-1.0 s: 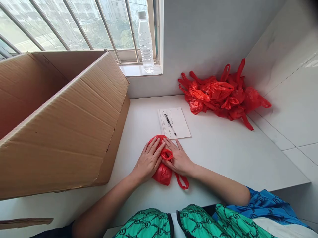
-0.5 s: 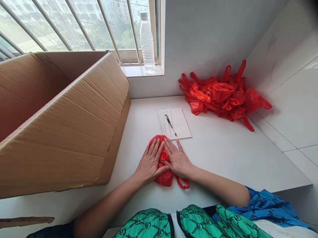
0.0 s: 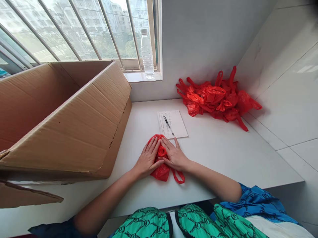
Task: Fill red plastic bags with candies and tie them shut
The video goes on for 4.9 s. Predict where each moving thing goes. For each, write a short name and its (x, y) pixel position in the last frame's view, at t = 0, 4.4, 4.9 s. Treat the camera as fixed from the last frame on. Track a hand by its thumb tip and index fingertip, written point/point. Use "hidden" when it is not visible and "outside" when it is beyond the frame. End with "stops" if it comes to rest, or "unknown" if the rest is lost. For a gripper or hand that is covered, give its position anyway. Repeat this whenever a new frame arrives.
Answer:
right hand: (159, 157)/(159, 140) (173, 153)/(173, 153) (190, 113)/(187, 118)

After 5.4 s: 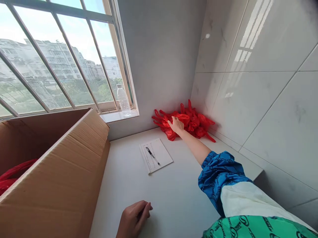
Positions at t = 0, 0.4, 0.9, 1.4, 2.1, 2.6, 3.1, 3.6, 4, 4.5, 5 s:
red plastic bag of candies: (183, 120) (181, 121) (178, 133) (157, 177) (156, 179) (155, 180) (156, 183) (155, 192) (154, 191) (160, 195) (156, 183)
left hand: (150, 205)/(151, 215) (150, 202)/(151, 213) (143, 190)/(145, 190) (144, 179)/(145, 175) (142, 181)/(142, 172) (141, 178)/(139, 171) (148, 184)/(146, 173) (141, 181)/(145, 179) (145, 196)/(148, 185) (159, 192)/(156, 184) (139, 180)/(139, 182)
right hand: (170, 121)/(172, 117) (178, 119)/(180, 118) (178, 126)/(177, 125) (166, 165)/(164, 158) (170, 173)/(162, 165) (166, 182)/(160, 163) (165, 178)/(159, 166) unknown

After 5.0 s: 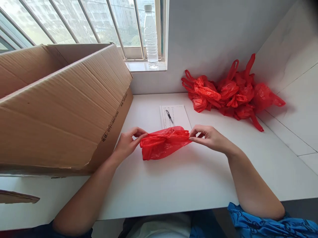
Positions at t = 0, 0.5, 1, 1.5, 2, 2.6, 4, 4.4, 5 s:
red plastic bag of candies: (164, 143) (166, 148) (172, 149) (183, 149) (174, 154) (164, 146) (165, 148) stops
left hand: (148, 135)/(148, 137) (156, 140)/(155, 143) (147, 146)/(152, 146) (169, 164)/(169, 151) (173, 168)/(163, 175) (150, 139)/(144, 139) (151, 141)/(151, 136) (158, 146)/(157, 140) (157, 141)/(158, 135)
right hand: (189, 139)/(190, 142) (183, 144)/(182, 144) (192, 132)/(191, 132) (205, 127)/(200, 113) (181, 153)/(181, 155) (175, 141)/(172, 134) (175, 135)/(172, 133) (175, 135)/(172, 126) (169, 138)/(165, 134)

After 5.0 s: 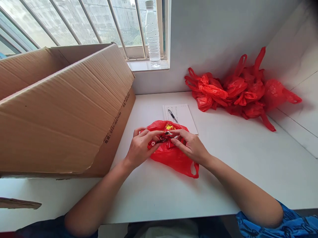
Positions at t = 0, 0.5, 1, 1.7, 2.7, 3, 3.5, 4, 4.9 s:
dark red wrapped candy: (163, 138) (167, 139) (162, 146) hidden hidden hidden hidden hidden hidden
left hand: (161, 142)/(162, 135) (159, 141)/(161, 146) (156, 147)/(164, 147) (167, 147)/(168, 139) (153, 140)/(150, 138) (154, 144)/(147, 140) (160, 140)/(158, 140) (163, 143)/(155, 152) (148, 144)/(150, 137)
right hand: (174, 139)/(169, 135) (173, 145)/(170, 136) (179, 146)/(177, 141) (176, 145)/(170, 144) (177, 149)/(182, 151) (177, 148)/(185, 150) (173, 145)/(174, 147) (171, 150)/(175, 153) (173, 146)/(172, 135)

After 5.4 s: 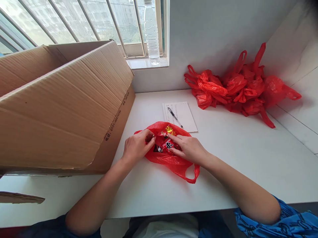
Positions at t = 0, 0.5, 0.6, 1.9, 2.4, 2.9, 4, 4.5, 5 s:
red packet with gold print: (160, 140) (161, 139) (166, 142) (170, 141) (165, 133) (155, 134) (166, 146) (158, 143) (158, 143)
left hand: (153, 138)/(152, 137) (156, 135)/(156, 140) (160, 138)/(158, 143) (168, 150)/(165, 155) (162, 142)/(161, 152) (157, 143)/(157, 148) (159, 138)/(157, 145) (147, 134)/(150, 131) (140, 131)/(139, 131)
right hand: (171, 148)/(167, 134) (170, 143)/(168, 135) (169, 146)/(167, 143) (178, 132)/(180, 138) (178, 131)/(182, 142) (175, 139)/(171, 138) (173, 139)/(170, 148) (185, 138)/(189, 141) (201, 186)/(200, 179)

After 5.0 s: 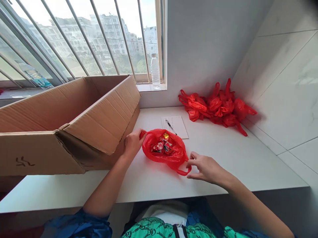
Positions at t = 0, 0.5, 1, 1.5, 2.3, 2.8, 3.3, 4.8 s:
red plastic bag of candies: (164, 148) (168, 133) (167, 134) (169, 136) (169, 140) (166, 142) (167, 147) (170, 154)
left hand: (146, 134)/(146, 135) (146, 118)/(145, 115) (154, 112)/(154, 112) (166, 119)/(169, 126) (165, 119)/(168, 121) (158, 122)/(161, 121) (149, 134)/(148, 130) (170, 155)/(172, 145)
right hand: (188, 173)/(188, 169) (198, 109)/(197, 113) (161, 125)/(163, 110) (174, 110)/(169, 109) (172, 127)/(170, 130) (181, 139)/(180, 139) (195, 147)/(192, 136) (169, 158)/(168, 140)

